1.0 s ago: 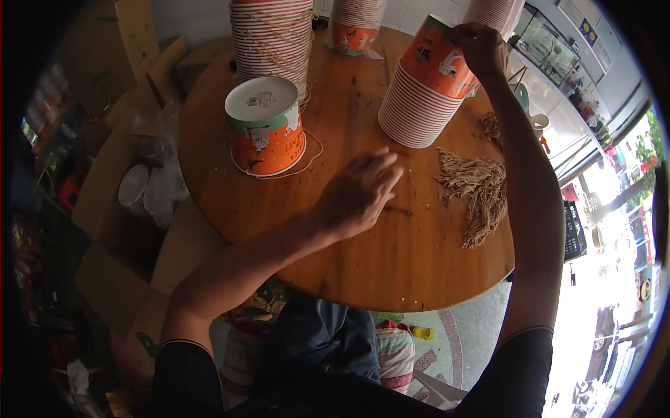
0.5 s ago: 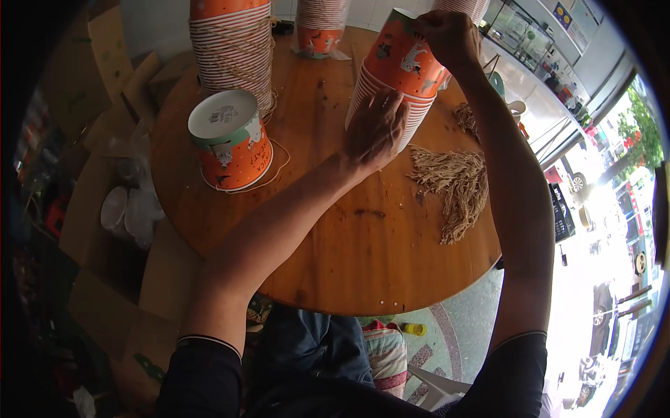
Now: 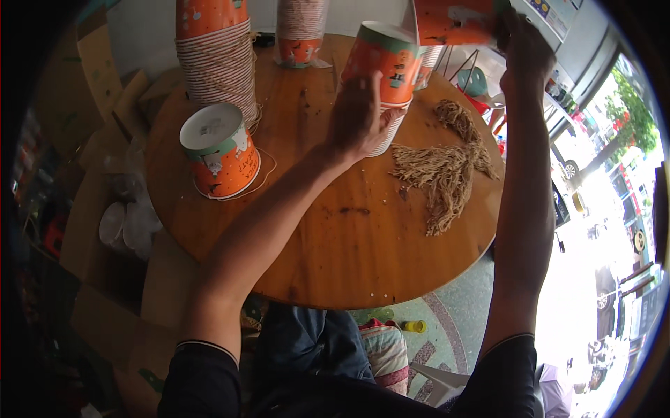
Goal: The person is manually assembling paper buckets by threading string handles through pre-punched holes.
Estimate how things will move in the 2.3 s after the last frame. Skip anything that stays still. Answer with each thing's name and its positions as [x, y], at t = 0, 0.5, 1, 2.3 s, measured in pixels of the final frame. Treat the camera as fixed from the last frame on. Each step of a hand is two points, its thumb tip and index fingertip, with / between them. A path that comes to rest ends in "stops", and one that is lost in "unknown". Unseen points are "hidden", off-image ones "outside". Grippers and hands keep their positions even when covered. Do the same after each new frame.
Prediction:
orange paper bucket: [455, 21] [331, 203] stops
left hand: [393, 109]/[377, 76] [315, 225]/[328, 214] [375, 267]/[385, 261] [446, 227]/[442, 221]
right hand: [502, 13]/[493, 15] [386, 252]/[383, 252] [460, 222]/[458, 214] [453, 228]/[456, 222]

